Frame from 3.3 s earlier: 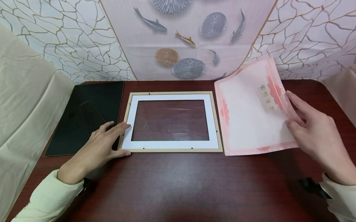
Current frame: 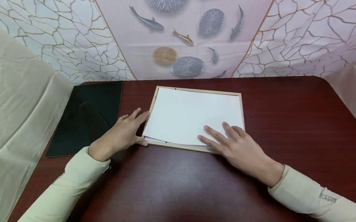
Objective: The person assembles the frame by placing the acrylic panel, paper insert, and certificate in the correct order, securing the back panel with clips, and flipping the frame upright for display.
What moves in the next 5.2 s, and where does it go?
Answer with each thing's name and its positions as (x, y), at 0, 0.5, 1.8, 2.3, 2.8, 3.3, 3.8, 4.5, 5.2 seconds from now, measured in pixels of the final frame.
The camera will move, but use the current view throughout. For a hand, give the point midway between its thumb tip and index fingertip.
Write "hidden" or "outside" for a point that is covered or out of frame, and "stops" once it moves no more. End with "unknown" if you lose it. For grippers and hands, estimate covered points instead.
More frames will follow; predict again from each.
pink-bordered certificate with white back: (196, 116) (196, 118) (197, 120) (196, 120) (195, 119) (195, 125) (195, 124) (198, 119) (198, 118)
right hand: (214, 138) (214, 143) (236, 117) (222, 105) (224, 105) (235, 121) (235, 139) (234, 138) (234, 134)

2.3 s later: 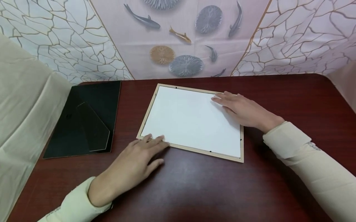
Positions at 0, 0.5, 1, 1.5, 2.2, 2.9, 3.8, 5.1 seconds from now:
left hand: (170, 151) (170, 147) (164, 136) (167, 119) (171, 115) (167, 116) (143, 124) (76, 139)
right hand: (221, 104) (223, 104) (234, 121) (234, 139) (233, 138) (234, 134) stops

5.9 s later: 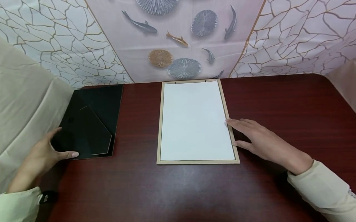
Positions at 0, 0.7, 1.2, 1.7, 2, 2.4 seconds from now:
black back panel with stand: (91, 121) (90, 124) (102, 122) (116, 120) (145, 122) (168, 119)
left hand: (73, 139) (62, 138) unknown

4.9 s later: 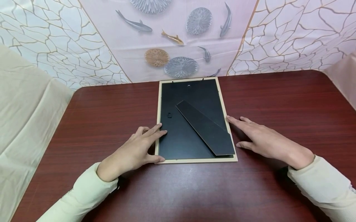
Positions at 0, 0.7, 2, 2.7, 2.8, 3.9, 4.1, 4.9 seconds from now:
left hand: (169, 145) (165, 139) stops
right hand: (234, 131) (230, 114) (226, 97) (222, 98) (222, 98) (211, 81) (210, 81) (212, 84)

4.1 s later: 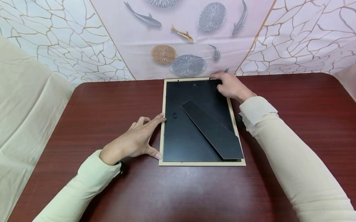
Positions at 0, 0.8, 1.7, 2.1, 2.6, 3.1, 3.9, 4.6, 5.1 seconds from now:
right hand: (217, 81) (220, 84) (219, 85) (204, 82) (187, 83) (188, 83) (186, 87) (180, 92) (176, 96)

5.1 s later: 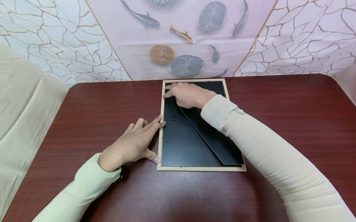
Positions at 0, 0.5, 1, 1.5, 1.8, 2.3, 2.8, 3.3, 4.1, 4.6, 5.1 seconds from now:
right hand: (174, 97) (175, 97) (177, 99) (178, 100) (177, 103) (179, 121) (174, 137) (177, 138) (178, 140) (180, 143) (225, 143)

